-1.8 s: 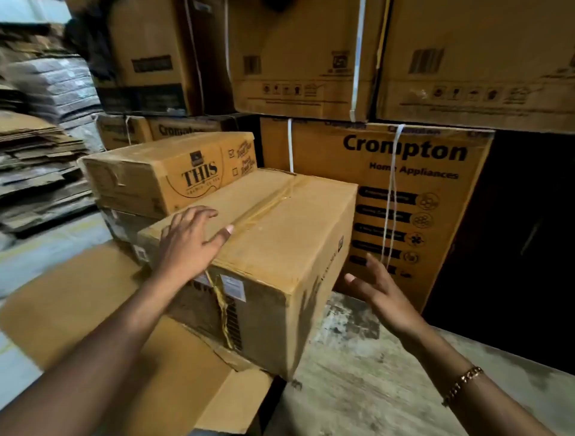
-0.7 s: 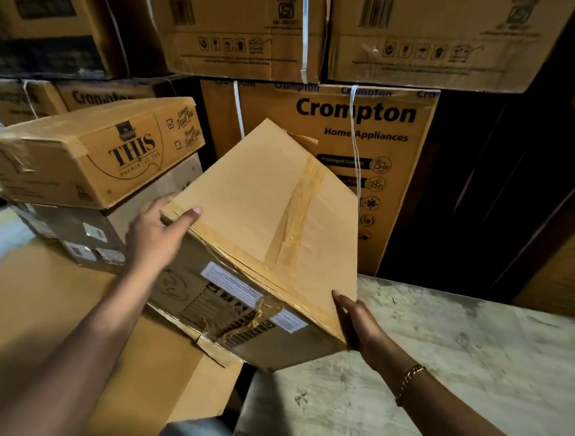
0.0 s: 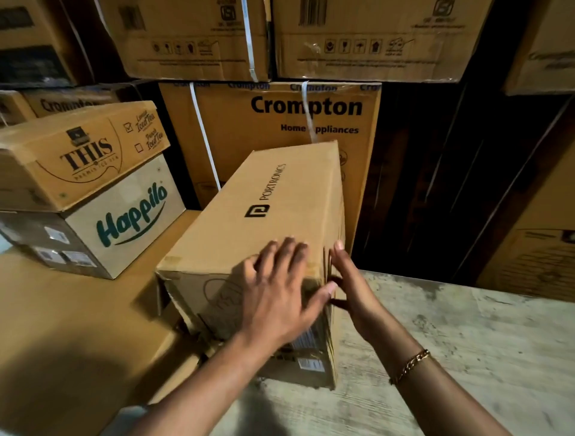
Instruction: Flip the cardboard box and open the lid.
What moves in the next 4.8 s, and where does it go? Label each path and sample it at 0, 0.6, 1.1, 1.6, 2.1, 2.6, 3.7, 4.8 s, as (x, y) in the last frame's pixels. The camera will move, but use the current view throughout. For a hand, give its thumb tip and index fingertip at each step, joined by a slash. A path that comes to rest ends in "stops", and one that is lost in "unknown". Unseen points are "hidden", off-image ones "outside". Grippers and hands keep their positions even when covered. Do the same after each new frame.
large tan Portronics cardboard box: (270, 252) (284, 261) (297, 260) (378, 284) (441, 316) (443, 313) (472, 334) outside
left hand: (331, 281)/(304, 245) (227, 240)/(203, 239) (246, 247)/(243, 235) (418, 322)/(390, 258) (543, 434)/(511, 368) (372, 299)/(337, 274) (409, 334)/(369, 326) outside
right hand: (333, 246)/(323, 247) (338, 257)/(338, 255) (364, 259)/(367, 260) (529, 326)/(508, 336) outside/(565, 361) outside outside outside

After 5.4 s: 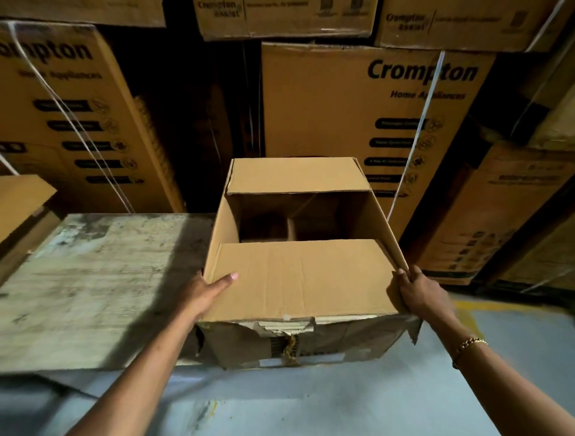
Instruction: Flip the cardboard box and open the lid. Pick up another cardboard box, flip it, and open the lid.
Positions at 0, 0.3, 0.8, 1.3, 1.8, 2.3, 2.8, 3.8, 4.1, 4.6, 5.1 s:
large tan Portronics cardboard box: (301, 261) (307, 259) (296, 245) (295, 218) (295, 211) (299, 216) (321, 258) (307, 261) (306, 262) (303, 288) (323, 219)
left hand: (240, 272)/(217, 276) (236, 270)/(212, 273) (238, 219)/(214, 213) (232, 204)/(222, 192) (232, 204)/(223, 190) (267, 191)/(258, 204) (278, 214)/(244, 224) (246, 338)/(203, 273) (247, 339)/(205, 273) (228, 322)/(188, 266) outside
right hand: (400, 268)/(405, 276) (391, 255)/(400, 250) (316, 217)/(328, 208) (322, 162)/(336, 134) (327, 155)/(334, 137) (334, 212)/(346, 226) (382, 193)/(384, 211) (382, 336)/(411, 265) (381, 336)/(411, 265) (363, 313)/(391, 252) (113, 252)/(157, 190)

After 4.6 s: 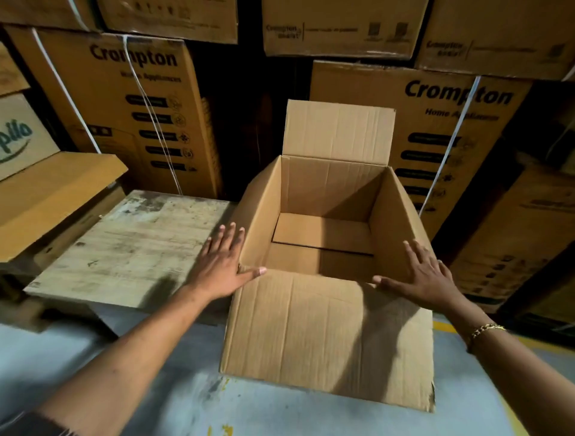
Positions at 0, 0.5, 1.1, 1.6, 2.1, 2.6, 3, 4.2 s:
large tan Portronics cardboard box: (328, 252) (293, 236) stops
small orange-brown THIS iced tea box: (9, 74) (9, 74) (9, 74) (9, 74) (9, 74) outside outside outside
left hand: (266, 265)/(240, 223) (90, 210)/(67, 172) outside outside outside outside outside outside
right hand: (375, 276)/(406, 238) (195, 198)/(227, 161) outside/(22, 133) outside outside outside outside outside

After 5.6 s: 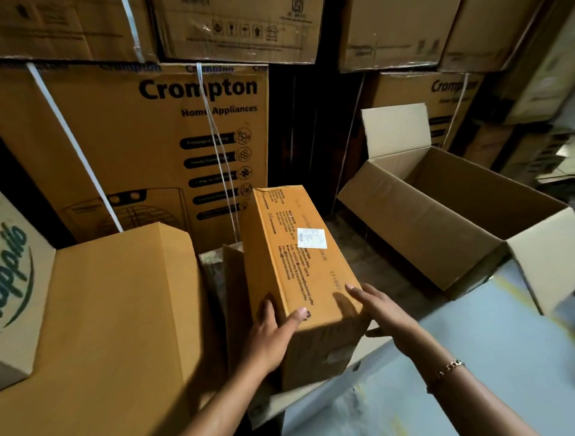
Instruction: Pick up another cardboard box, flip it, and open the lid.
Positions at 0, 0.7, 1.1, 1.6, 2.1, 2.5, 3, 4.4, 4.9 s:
small orange-brown THIS iced tea box: (296, 283) (327, 272) (327, 280) (324, 292) (316, 295) (318, 291) (319, 292) (333, 286) (342, 285)
left hand: (304, 305)/(271, 299) (401, 285)/(342, 263) (416, 294)/(380, 264) (413, 328)/(379, 304) (270, 270)/(231, 251) (264, 270)/(256, 268) (281, 261)/(264, 255) (301, 256)/(281, 254) (289, 258)/(283, 257)
right hand: (348, 284)/(350, 286) (401, 271)/(393, 277) (402, 267)/(389, 282) (395, 278)/(390, 288) (340, 281)/(350, 252) (351, 260)/(362, 246) (344, 283)/(353, 256) (398, 255)/(392, 241) (413, 245)/(405, 243)

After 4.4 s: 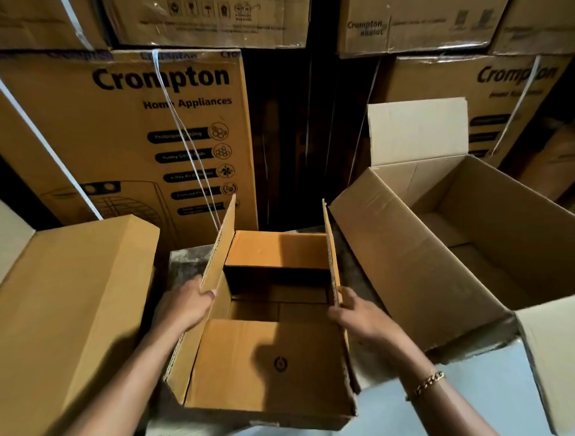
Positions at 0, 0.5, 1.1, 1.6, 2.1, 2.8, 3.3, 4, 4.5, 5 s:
small orange-brown THIS iced tea box: (271, 319) (273, 327) (419, 182) outside outside (538, 224) (523, 227) (503, 231) (521, 234) (522, 236)
left hand: (215, 286)/(200, 277) (191, 288)/(191, 283) (287, 102)/(283, 104) (488, 105)/(468, 103) (472, 142)/(473, 139) (444, 223)/(446, 222) (429, 235)/(427, 252) (406, 249)/(398, 264) (436, 231)/(429, 234) (469, 231)/(448, 247)
right hand: (329, 308)/(341, 283) (352, 298)/(348, 291) outside outside outside outside outside outside outside outside

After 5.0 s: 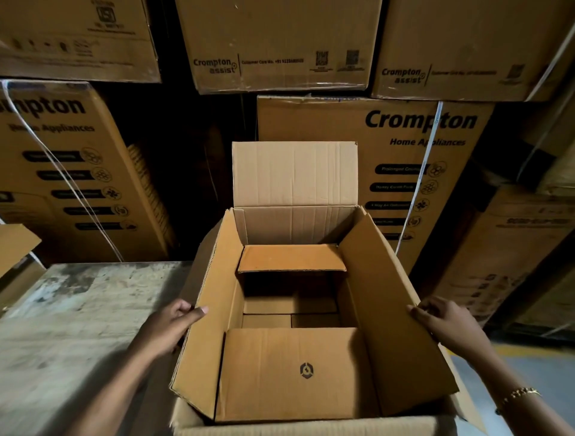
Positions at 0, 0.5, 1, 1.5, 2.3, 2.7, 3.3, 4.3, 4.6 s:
small orange-brown THIS iced tea box: (296, 324) (295, 326) (294, 326) (297, 330) (299, 338) (305, 334) (308, 327) stops
left hand: (210, 306)/(194, 320) (213, 308)/(192, 300) (262, 314)/(262, 293) (255, 361)/(255, 350) outside/(251, 420) outside/(265, 415) outside/(264, 398) (270, 420)/(262, 401) (274, 404)/(263, 380)
right hand: (407, 306)/(416, 315) (399, 291)/(413, 284) (318, 319)/(327, 319) (353, 358)/(347, 349) outside/(373, 420) outside/(381, 415) outside/(373, 392) (380, 415)/(376, 405) (381, 402)/(377, 393)

